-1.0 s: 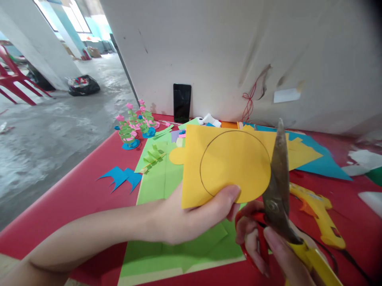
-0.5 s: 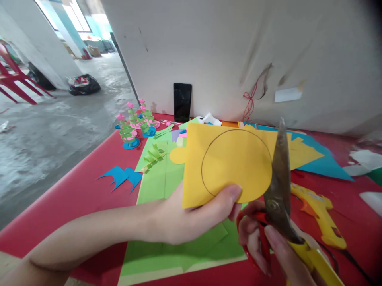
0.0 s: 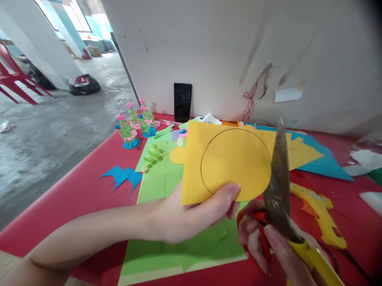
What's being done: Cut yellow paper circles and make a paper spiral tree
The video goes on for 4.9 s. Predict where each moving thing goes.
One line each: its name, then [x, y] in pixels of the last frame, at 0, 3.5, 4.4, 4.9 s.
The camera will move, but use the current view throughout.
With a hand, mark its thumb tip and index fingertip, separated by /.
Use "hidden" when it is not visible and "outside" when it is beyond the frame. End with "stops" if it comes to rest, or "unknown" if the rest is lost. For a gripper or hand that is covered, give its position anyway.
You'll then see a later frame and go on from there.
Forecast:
left hand: [236, 183]/[225, 222] [238, 187]/[225, 220] [238, 185]/[223, 216] [238, 187]/[216, 218]
right hand: [250, 216]/[256, 239] [256, 216]/[240, 219] unknown

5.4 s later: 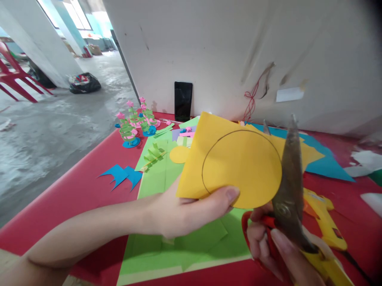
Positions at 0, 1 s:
yellow paper with drawn circle: [239, 165] [231, 163]
scissors with red and yellow handles: [287, 216] [270, 212]
left hand: [239, 188]/[218, 219] [240, 187]/[230, 216]
right hand: [255, 209]/[247, 225] [230, 216]/[230, 218]

